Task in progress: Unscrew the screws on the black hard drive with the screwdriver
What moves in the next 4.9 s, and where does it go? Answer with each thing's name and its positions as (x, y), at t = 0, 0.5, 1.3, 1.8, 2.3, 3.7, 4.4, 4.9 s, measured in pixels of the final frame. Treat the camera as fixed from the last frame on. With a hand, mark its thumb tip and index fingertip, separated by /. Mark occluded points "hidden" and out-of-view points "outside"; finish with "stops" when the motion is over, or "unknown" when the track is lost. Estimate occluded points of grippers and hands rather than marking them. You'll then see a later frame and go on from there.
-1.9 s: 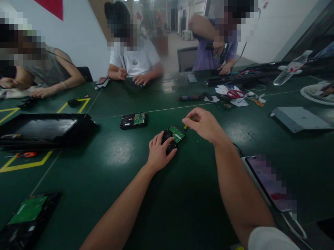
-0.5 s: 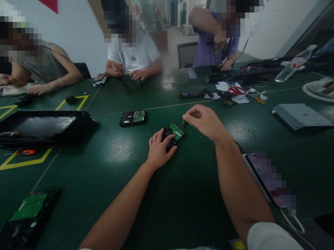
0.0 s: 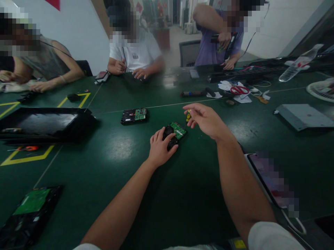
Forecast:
right hand: (187, 110)/(183, 111) (184, 114)/(187, 117) (187, 113)/(189, 114) (187, 112)/(190, 113) (184, 112)/(184, 113) stops

